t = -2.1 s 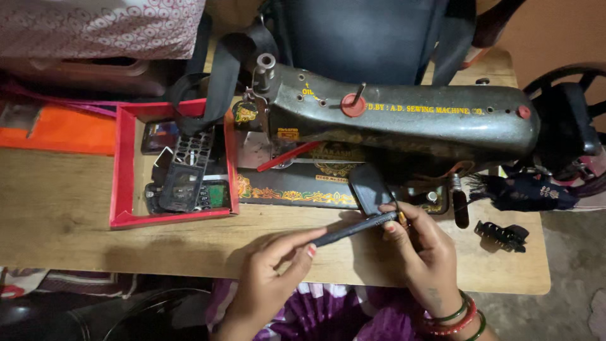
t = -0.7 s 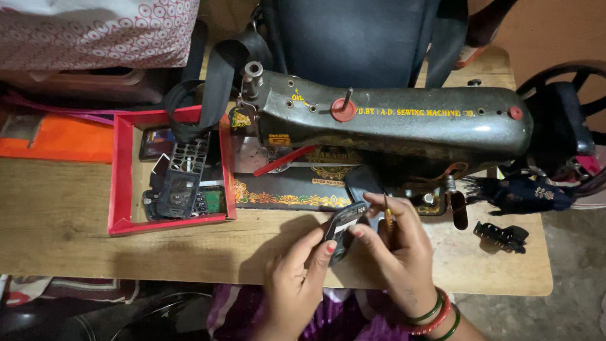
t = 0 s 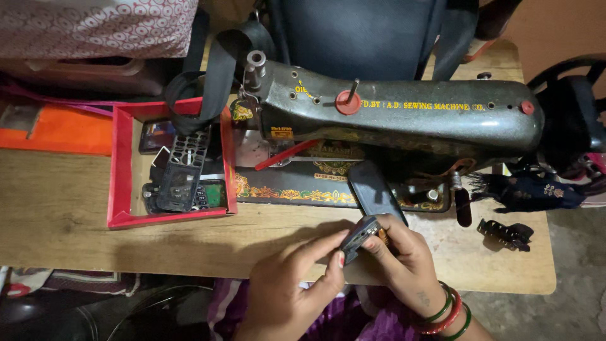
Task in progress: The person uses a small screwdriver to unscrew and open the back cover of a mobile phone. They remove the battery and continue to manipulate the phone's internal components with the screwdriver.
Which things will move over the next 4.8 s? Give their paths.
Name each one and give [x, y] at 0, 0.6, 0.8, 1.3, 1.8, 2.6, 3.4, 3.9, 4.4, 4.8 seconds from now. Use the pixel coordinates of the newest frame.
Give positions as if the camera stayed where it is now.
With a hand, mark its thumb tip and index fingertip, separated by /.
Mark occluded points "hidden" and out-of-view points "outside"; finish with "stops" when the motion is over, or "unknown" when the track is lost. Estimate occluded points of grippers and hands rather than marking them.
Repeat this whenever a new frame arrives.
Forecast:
black mobile phone body: [358, 238] [350, 244] [351, 245] [349, 248] [344, 246] [334, 239] [321, 230] [313, 227] [302, 224] [293, 218]
small yellow-handled screwdriver: [382, 234] [378, 243] [380, 243] hidden hidden [359, 262] [376, 241] [372, 254] [363, 251] [350, 256]
left hand: [343, 258]/[343, 229] [333, 257]/[338, 227] [334, 263]/[339, 231] [327, 266]/[334, 239] [323, 259]/[334, 234] [314, 233]/[323, 227] [293, 217]/[293, 192] [282, 209]/[286, 189] [316, 232]/[273, 190] [301, 222]/[257, 191]
right hand: [365, 240]/[362, 234] [358, 246]/[359, 233] [360, 244]/[358, 230] [365, 246]/[354, 227] [362, 250]/[351, 228] [356, 251]/[348, 228] [359, 246]/[346, 226] [354, 266]/[342, 248] [348, 259]/[342, 234] [348, 266]/[340, 234]

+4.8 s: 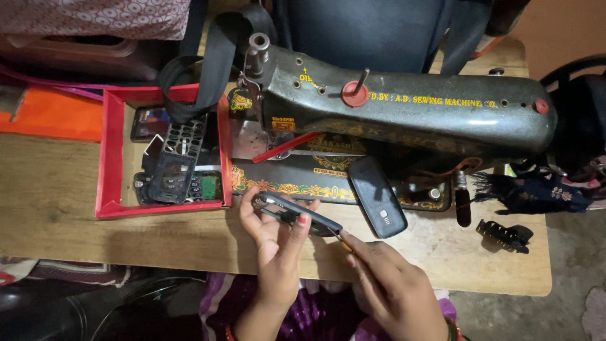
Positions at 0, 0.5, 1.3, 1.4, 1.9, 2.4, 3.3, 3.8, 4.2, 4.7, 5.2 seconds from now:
black mobile phone body: [296, 214] [295, 219] [297, 210] [293, 207] [295, 202] [296, 204] [297, 209] [293, 202] [293, 206] [282, 202] [282, 201]
small yellow-handled screwdriver: [355, 254] hidden hidden hidden hidden [347, 222] hidden hidden hidden [346, 256] [337, 250]
left hand: [305, 218]/[259, 185] [322, 220]/[272, 200] [326, 209]/[279, 192] [325, 204]/[276, 187] [317, 201]/[272, 166] [320, 204]/[274, 156] [321, 227]/[280, 157] [316, 214]/[269, 159] [316, 216]/[272, 161] [297, 208]/[252, 165] [299, 205]/[251, 167]
right hand: [353, 264]/[346, 232] [351, 279]/[341, 228] [360, 253]/[335, 205] [360, 261]/[336, 204] [348, 236]/[334, 221] [341, 234]/[331, 220] [343, 237]/[337, 229] [356, 246]/[329, 216] [352, 276]/[328, 217] [350, 276]/[345, 240] [338, 268]/[336, 236]

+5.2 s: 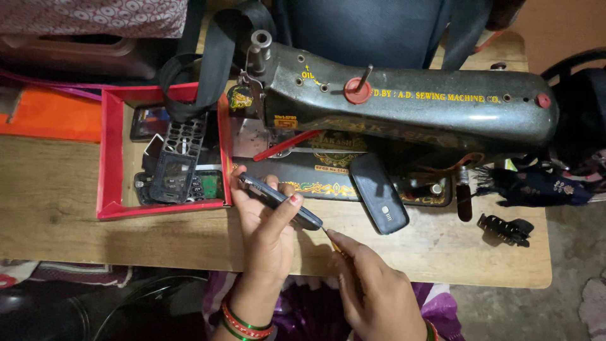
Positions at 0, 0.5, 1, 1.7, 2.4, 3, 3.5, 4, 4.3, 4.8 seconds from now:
small yellow-handled screwdriver: [336, 248] [337, 241] [337, 236] [337, 229] [342, 229] [347, 229] hidden hidden hidden [332, 249]
left hand: [297, 204]/[247, 167] [313, 207]/[255, 178] [311, 202]/[255, 176] [313, 201]/[254, 173] [316, 201]/[258, 172] [311, 203]/[254, 169] [310, 204]/[257, 165] [301, 201]/[256, 157] [287, 193]/[246, 158] [286, 194]/[252, 160]
right hand: [337, 267]/[334, 235] [343, 270]/[335, 214] [334, 245]/[331, 215] [334, 237]/[331, 208] [351, 247]/[337, 211] [351, 237]/[330, 220] [376, 251]/[335, 213] [355, 255]/[328, 217] [349, 282]/[330, 238] [328, 262]/[324, 223]

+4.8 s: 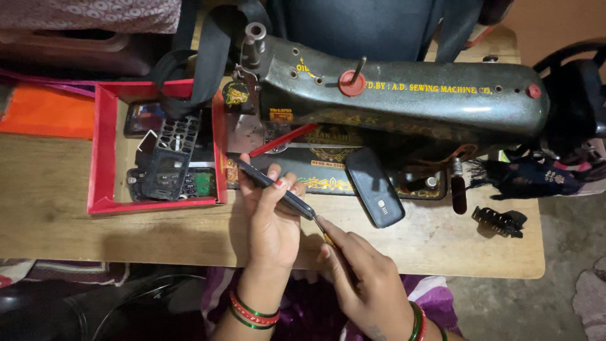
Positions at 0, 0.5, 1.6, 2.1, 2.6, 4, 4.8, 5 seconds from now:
black mobile phone body: [276, 189] [277, 189] [280, 194] [284, 195] [291, 200] [283, 191] [284, 185] [284, 179]
small yellow-handled screwdriver: [329, 241] [328, 235] [356, 236] [345, 229] [353, 233] [352, 221] [338, 233] [335, 232]
left hand: [282, 187]/[248, 153] [284, 184]/[247, 156] [293, 190]/[246, 167] [301, 193]/[250, 170] [323, 199]/[268, 179] [309, 195]/[254, 151] [291, 178]/[268, 139] [288, 172]/[287, 155]
right hand: [325, 253]/[321, 214] [325, 246]/[324, 212] [353, 247]/[348, 216] [344, 240]/[343, 224] [348, 239]/[349, 216] [343, 232]/[338, 220] [327, 240]/[324, 225] [324, 236]/[323, 220]

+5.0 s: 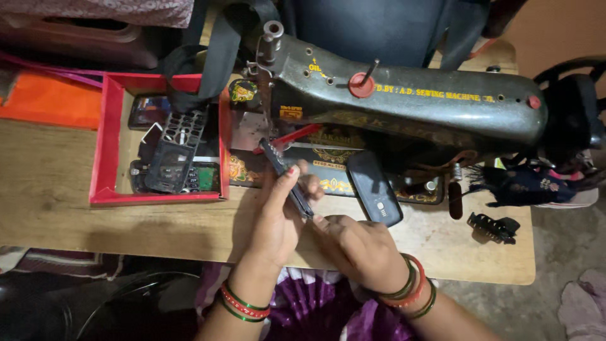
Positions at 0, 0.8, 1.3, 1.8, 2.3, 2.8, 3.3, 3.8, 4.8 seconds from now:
black mobile phone body: [286, 178] [271, 184] [276, 187] [278, 188] [306, 192] [319, 195] [342, 202] [349, 208] [342, 212]
small yellow-handled screwdriver: [335, 233] [321, 231] [330, 222] [322, 220] [347, 218] [366, 212] [374, 222] [384, 215] [382, 237]
left hand: [291, 172]/[289, 154] [256, 170]/[269, 171] [268, 178]/[277, 178] [253, 177]/[273, 177] [272, 182]/[325, 166] [286, 182]/[343, 166] [340, 239]/[285, 194] [358, 234]/[341, 181] [354, 214]/[338, 193]
right hand: [324, 236]/[324, 220] [319, 239]/[321, 223] [325, 234]/[329, 217] [319, 230]/[325, 214] [343, 229]/[349, 214] [363, 223]/[370, 197] [362, 229]/[367, 204] [372, 226]/[369, 205] [372, 245]/[379, 226]

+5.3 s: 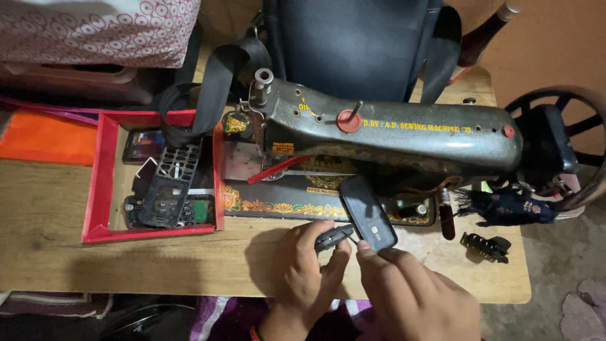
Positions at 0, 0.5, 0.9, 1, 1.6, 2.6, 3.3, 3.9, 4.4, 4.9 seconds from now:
black mobile phone body: [333, 238] [336, 240] [344, 244] [343, 246] [351, 263] [349, 264] [331, 237] [310, 229] stops
small yellow-handled screwdriver: [359, 246] [374, 232] [387, 221] [392, 221] [390, 261] [406, 265] [395, 258] [346, 252] [349, 250] [351, 246]
left hand: [344, 243]/[323, 224] [347, 245]/[326, 221] [357, 258]/[338, 212] [355, 249]/[334, 220] [374, 280]/[360, 234] [365, 282]/[356, 237] [359, 248]/[328, 209] [341, 232]/[290, 204] [338, 229]/[287, 219] [336, 229]/[287, 223]
right hand: [369, 281]/[370, 251] [413, 258]/[377, 226] [381, 239]/[388, 231] [388, 245]/[380, 238] [403, 275]/[408, 266] [394, 274]/[391, 270] [394, 261]/[390, 247] [354, 269]/[347, 242] [351, 263]/[350, 238] [350, 256]/[346, 227]

